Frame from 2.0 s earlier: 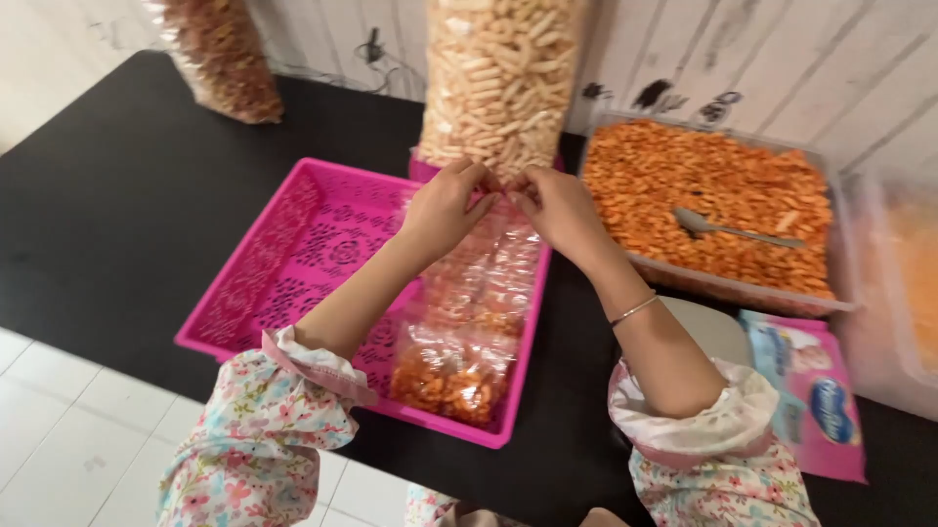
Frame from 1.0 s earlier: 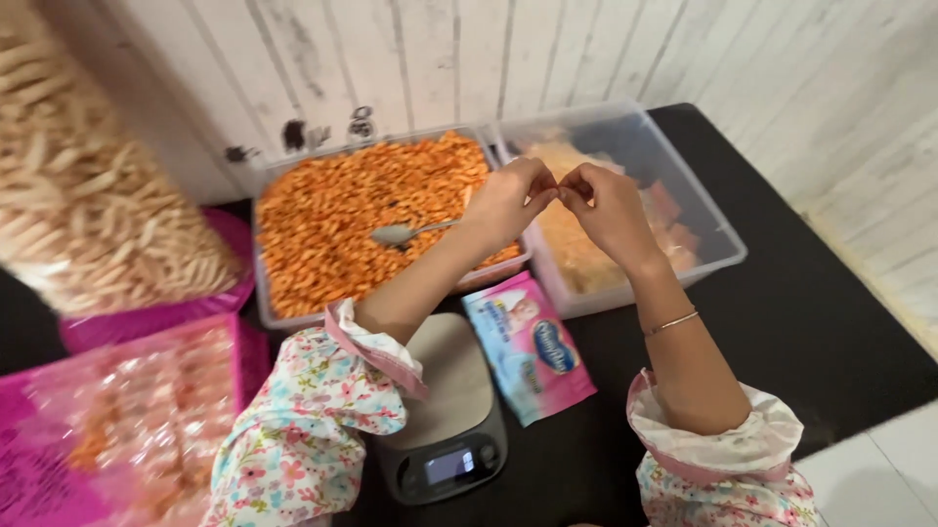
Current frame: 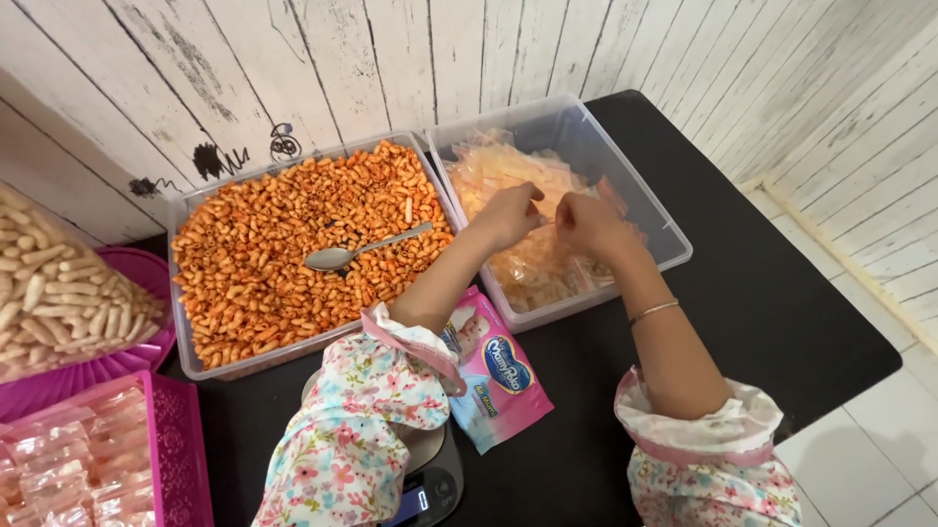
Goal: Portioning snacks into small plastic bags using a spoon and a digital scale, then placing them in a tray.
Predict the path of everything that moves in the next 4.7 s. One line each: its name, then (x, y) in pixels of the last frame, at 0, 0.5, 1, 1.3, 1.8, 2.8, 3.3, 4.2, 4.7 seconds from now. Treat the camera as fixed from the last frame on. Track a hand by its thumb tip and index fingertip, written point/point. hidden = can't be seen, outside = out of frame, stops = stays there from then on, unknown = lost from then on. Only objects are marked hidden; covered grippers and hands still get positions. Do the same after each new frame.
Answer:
small clear zip bag: (548, 227) (552, 213) (560, 220) (559, 214) (555, 208) (551, 213) (542, 208) (296, 244) (281, 250)
left hand: (544, 221)/(540, 197) (554, 207)/(547, 201) (547, 205)/(539, 209) (543, 196)/(544, 206) (548, 189)/(528, 183) (549, 198)/(544, 200) (527, 189)/(525, 176) (284, 253)/(280, 223) (322, 269)/(269, 220)
right hand: (562, 235)/(562, 222) (552, 219)/(558, 192) (566, 191)/(571, 185) (566, 187)/(570, 185) (565, 188)/(571, 182) (553, 203)/(552, 187) (559, 188)/(548, 190) (326, 233)/(300, 233) (304, 244)/(278, 231)

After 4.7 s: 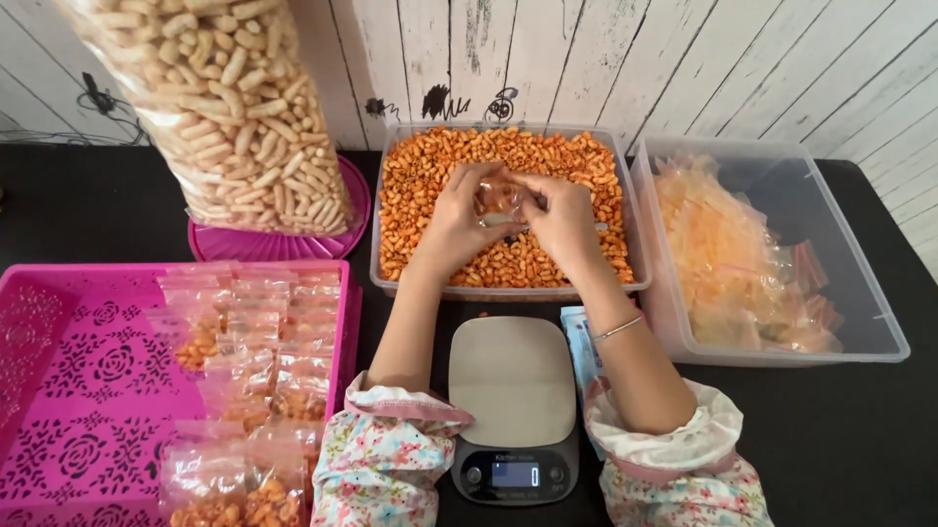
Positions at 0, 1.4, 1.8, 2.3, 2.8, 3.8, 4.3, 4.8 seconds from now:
metal spoon: (523, 225) (546, 195) (599, 134) (569, 176) (569, 194) (559, 186) (545, 186) (519, 191)
left hand: (524, 228)/(501, 168) (502, 214)/(484, 174) (499, 212)/(484, 176) (496, 213)/(483, 176) (499, 215)/(483, 184) (506, 222)/(493, 175) (511, 218)/(497, 176) (499, 203)/(481, 169)
right hand: (520, 199)/(503, 180) (567, 187)/(573, 184) (615, 158)/(611, 142) (594, 170)/(578, 168) (622, 178)/(594, 183) (614, 163)/(585, 174) (575, 163)/(552, 176) (535, 190)/(522, 184)

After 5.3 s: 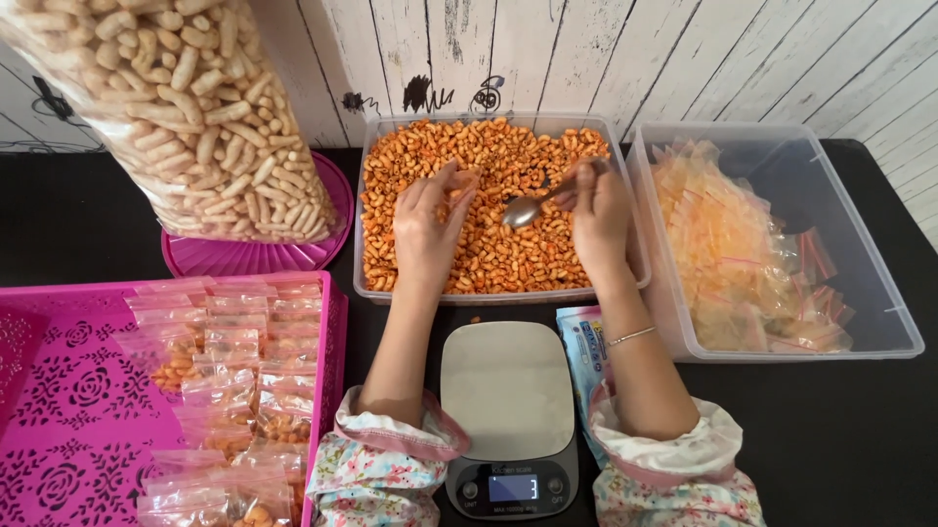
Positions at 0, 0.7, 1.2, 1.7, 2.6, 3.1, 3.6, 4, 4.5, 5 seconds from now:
metal spoon: (554, 193) (536, 215) (571, 184) (550, 179) (568, 172) (525, 231) (551, 233) stops
small clear zip bag: (460, 195) (461, 191) (465, 196) (475, 199) (459, 199) (461, 212) (471, 214) (486, 196) (502, 191) (502, 203)
left hand: (472, 192)/(454, 166) (482, 196)/(452, 157) (484, 203)/(455, 158) (494, 215)/(467, 163) (474, 191)/(462, 168) (478, 194)/(471, 191) (477, 190)/(457, 183) (488, 196)/(465, 177) (508, 227)/(486, 192) (504, 214)/(487, 196)
right hand: (591, 163)/(571, 181) (574, 184)/(552, 196) (631, 163)/(606, 170) (606, 159)/(578, 169) (621, 160)/(605, 156) (563, 208)/(574, 195) (476, 251)/(479, 209) (494, 237)/(494, 202) (506, 209)/(510, 197) (512, 199)/(512, 204)

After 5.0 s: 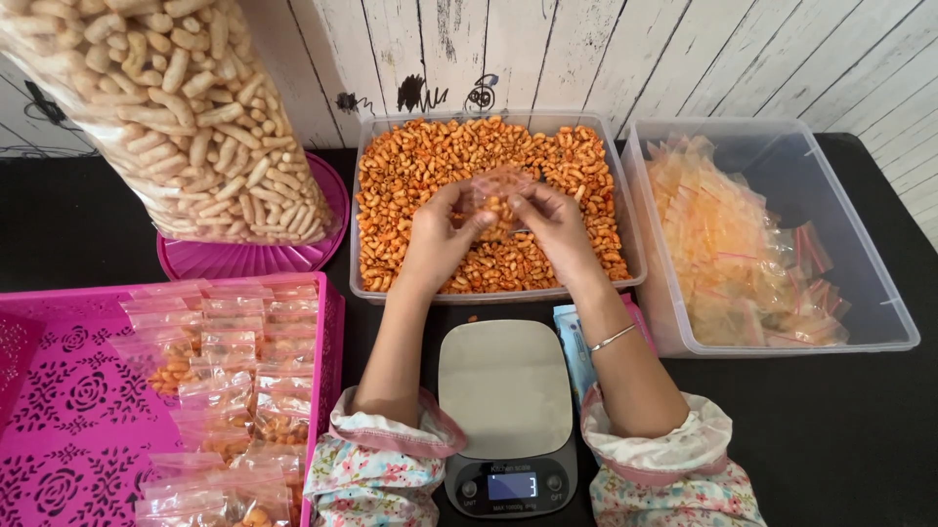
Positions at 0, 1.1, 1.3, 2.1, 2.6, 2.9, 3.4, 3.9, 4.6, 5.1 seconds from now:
small clear zip bag: (497, 202) (489, 215) (491, 219) (505, 242) (516, 294) (522, 320) (515, 365) (504, 391) stops
left hand: (499, 213)/(482, 195) (480, 196)/(479, 195) (481, 197)/(480, 198) (492, 216)/(488, 214) (507, 302)/(477, 241) (495, 335)/(481, 271) (494, 374)/(484, 320) (482, 371)/(478, 363) (479, 374)/(469, 354) (432, 366)/(427, 362)
right hand: (506, 198)/(506, 203) (509, 204)/(503, 206) (507, 199)/(501, 201) (520, 213)/(516, 205) (517, 284)/(523, 259) (531, 311)/(537, 288) (524, 341)/(527, 320) (518, 365)/(521, 350) (517, 350)/(526, 328) (559, 333)/(567, 320)

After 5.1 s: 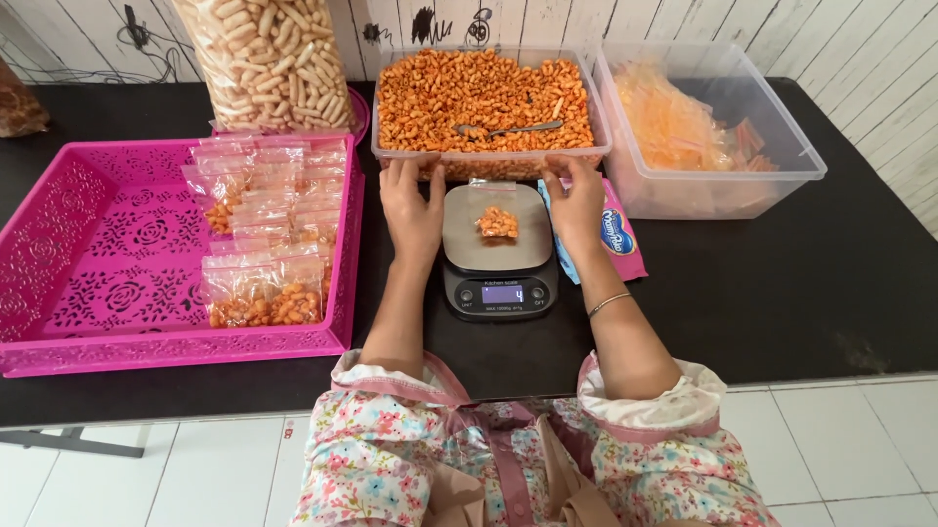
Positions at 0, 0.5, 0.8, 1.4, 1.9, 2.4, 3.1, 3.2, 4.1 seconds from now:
small clear zip bag: (495, 215) (495, 215) (495, 215) (495, 215) (481, 196) (493, 207) stops
left hand: (439, 170)/(435, 161) (438, 174)/(435, 172) (443, 174)/(443, 173) (469, 182)/(449, 157) (494, 222)/(460, 160) (497, 223)/(455, 159) (469, 184)/(432, 148) (466, 182)/(431, 149) (484, 188)/(460, 154)
right hand: (542, 175)/(547, 161) (533, 182)/(534, 173) (525, 180)/(523, 173) (498, 180)/(501, 176) (493, 194)/(508, 154) (503, 205)/(510, 168) (527, 177)/(534, 158) (529, 177)/(535, 159) (503, 184)/(505, 181)

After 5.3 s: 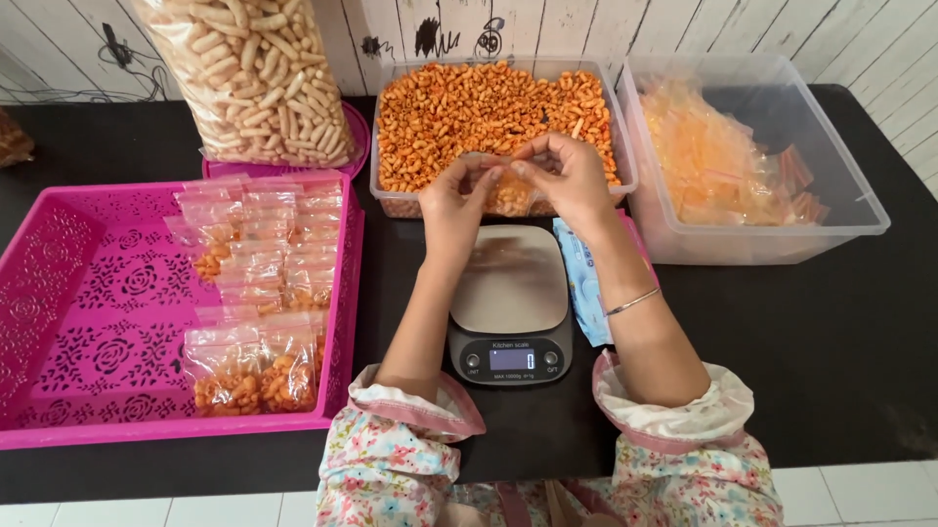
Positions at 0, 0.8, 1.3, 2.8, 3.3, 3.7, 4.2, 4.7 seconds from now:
small clear zip bag: (509, 187) (512, 275) (511, 274) (511, 262) (478, 234) (317, 237) (143, 271) (191, 274)
left hand: (508, 171)/(501, 162) (500, 247)/(494, 242) (491, 239)/(477, 217) (498, 229)/(495, 217) (459, 209)/(456, 195) (272, 206)/(267, 189) (81, 249)/(78, 233) (158, 265)/(156, 238)
right hand: (509, 166)/(515, 153) (511, 242)/(512, 219) (520, 229)/(521, 205) (528, 232)/(527, 215) (507, 219)/(510, 197) (349, 199)/(350, 189) (162, 244)/(158, 232) (204, 264)/(194, 247)

